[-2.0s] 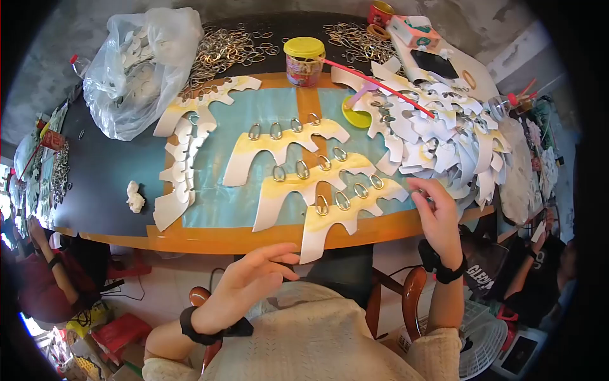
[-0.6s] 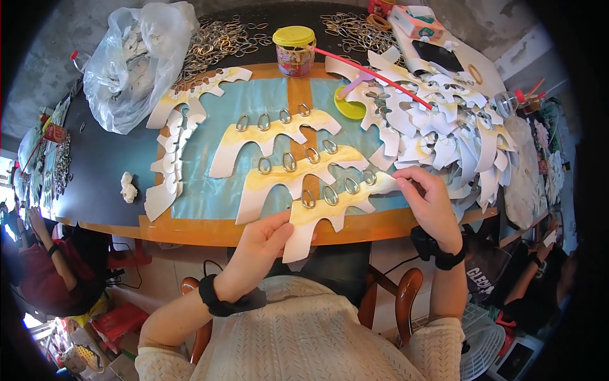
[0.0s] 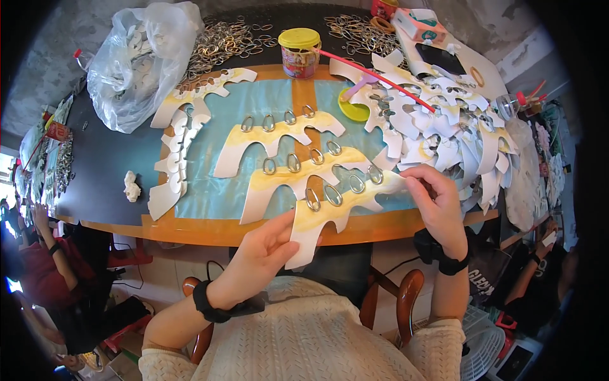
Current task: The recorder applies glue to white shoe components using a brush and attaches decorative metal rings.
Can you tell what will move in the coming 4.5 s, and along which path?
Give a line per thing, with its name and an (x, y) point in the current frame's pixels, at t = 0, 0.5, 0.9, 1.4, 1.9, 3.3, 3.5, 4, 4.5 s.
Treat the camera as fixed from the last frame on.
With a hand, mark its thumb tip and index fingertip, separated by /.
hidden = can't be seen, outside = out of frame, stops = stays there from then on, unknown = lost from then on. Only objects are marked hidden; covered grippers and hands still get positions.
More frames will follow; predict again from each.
white shoe piece with yellow glue and metal rings: (341, 203) (262, 125) (239, 85) (230, 90) stops
white notched shoe piece without rings: (177, 160) (177, 160) (177, 160) (177, 160) (177, 160) (133, 249) (310, 277) (354, 211) (353, 211)
left hand: (295, 245)/(300, 209) (202, 168)/(212, 126) (192, 103)/(204, 80) (175, 104)/(177, 84) (159, 205)/(169, 192) (89, 261)/(91, 253) (235, 273)/(243, 264) (311, 231)/(312, 203) (240, 197)/(243, 186)
right hand: (408, 182)/(403, 178) (359, 85)/(347, 86) (298, 72)/(295, 72) (327, 82)/(328, 82) (379, 202)/(369, 188) (337, 244)/(339, 180) (365, 262)/(358, 207) (398, 199)/(403, 191) (388, 150)/(379, 143)

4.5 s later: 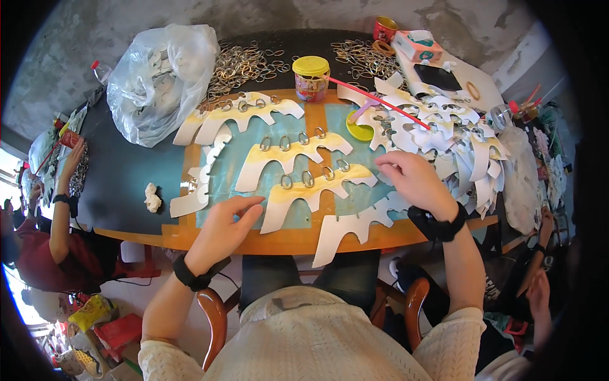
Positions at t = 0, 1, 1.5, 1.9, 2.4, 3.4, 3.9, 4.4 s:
white shoe piece with yellow glue and metal rings: (314, 188) (316, 186) (317, 186) (317, 188) (281, 148) (254, 130) stops
white notched shoe piece without rings: (360, 221) (360, 221) (360, 221) (360, 221) (360, 221) (360, 221) (365, 221) (308, 182)
left hand: (257, 209)/(259, 199) (279, 200)/(277, 205) (273, 189)/(272, 198) (273, 192)/(272, 200) (222, 158)/(225, 166) (217, 181)/(224, 177) (324, 253)/(316, 252) (267, 215)/(263, 211)
right hand: (390, 165)/(382, 159) (371, 166)/(369, 167) (374, 163)/(371, 165) (375, 162)/(374, 165) (359, 116)/(356, 119) (406, 155)/(398, 139) (405, 204)/(408, 191) (362, 168)/(365, 142)

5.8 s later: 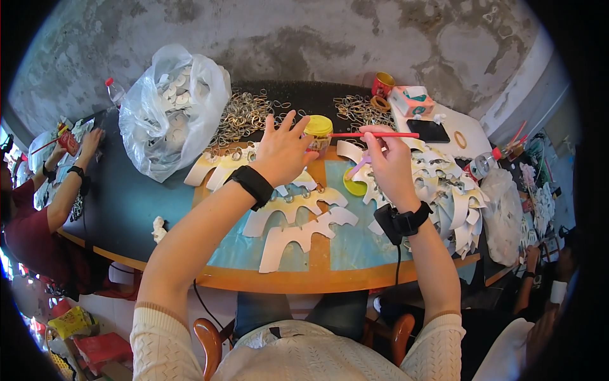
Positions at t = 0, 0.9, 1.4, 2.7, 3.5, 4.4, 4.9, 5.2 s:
red-handled glue brush: (365, 135) (361, 132) (349, 126) (361, 124) (385, 129) (397, 103) (401, 106) (402, 107)
left hand: (313, 154)/(307, 140) (311, 147)/(306, 122) (312, 145)/(307, 120) unknown
right hand: (368, 137)/(362, 129) (361, 130)/(358, 128) (344, 128)/(341, 124) (357, 129)/(352, 125) (407, 126)/(398, 128) (435, 125)/(423, 113) (445, 122)/(429, 115) (439, 123)/(426, 112)

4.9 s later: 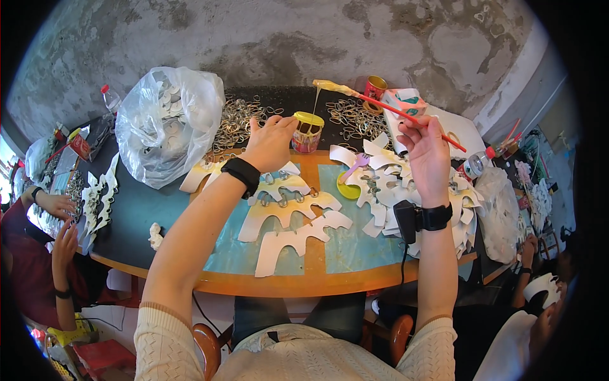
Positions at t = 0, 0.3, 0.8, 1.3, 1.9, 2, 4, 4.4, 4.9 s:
red-handled glue brush: (392, 110) (393, 110) (403, 87) (418, 97) (359, 240) (358, 241) (332, 248) (332, 256) (341, 253)
left hand: (276, 146)/(294, 121) (275, 146)/(294, 121) (278, 146)/(293, 122) (265, 153)/(270, 141) (265, 276)/(267, 254) (266, 277)/(268, 257) unknown
right hand: (436, 124)/(420, 117) (430, 124)/(417, 114) (439, 123)/(428, 106) (479, 147)/(464, 122) (407, 240)/(393, 236) (404, 241)/(391, 238) (347, 252)/(338, 250) (349, 258)/(341, 257) (368, 257)/(361, 255)

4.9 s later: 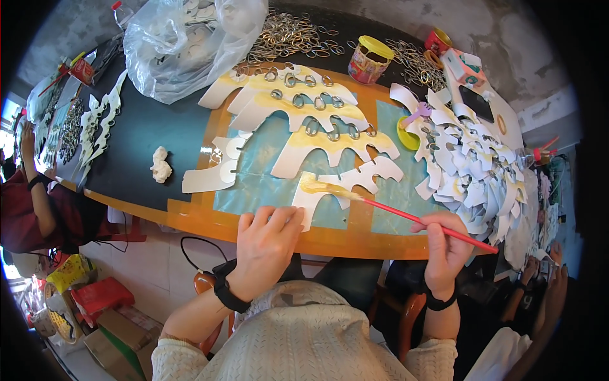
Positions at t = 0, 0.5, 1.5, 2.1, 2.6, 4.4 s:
red-handled glue brush: (400, 213) (387, 224) (392, 223) (404, 213) (409, 222) (417, 226)
right hand: (430, 226)/(422, 221) (403, 232)/(395, 228) (412, 231)/(403, 227) (419, 222)/(411, 218) (425, 231)/(417, 227) (436, 235)/(429, 230)

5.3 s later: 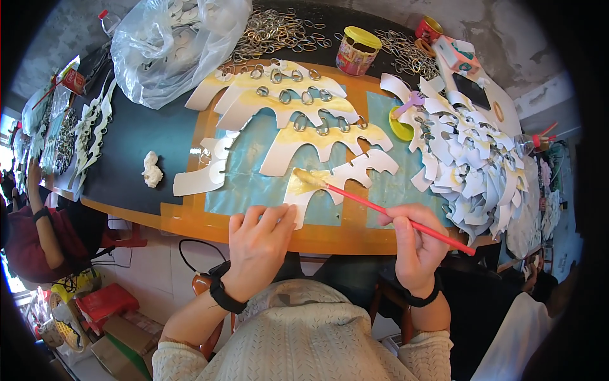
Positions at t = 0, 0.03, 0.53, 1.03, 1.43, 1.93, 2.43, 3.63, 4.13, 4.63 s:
red-handled glue brush: (383, 211) (383, 212) (410, 222) (420, 215) (417, 216) (420, 215) (409, 211) (416, 212) (424, 209) (420, 204)
left hand: (288, 228)/(294, 210) (288, 228)/(294, 210) (288, 228)/(294, 210) (314, 241)/(325, 223) (336, 241)/(342, 221) stops
right hand: (398, 221)/(389, 215) (398, 221)/(389, 215) (429, 230)/(420, 225) (434, 221)/(427, 217) (426, 225)/(423, 218) (435, 225)/(428, 216) (425, 219)/(417, 210) (431, 219)/(423, 217) (436, 216)/(428, 213) (436, 211)/(428, 209)

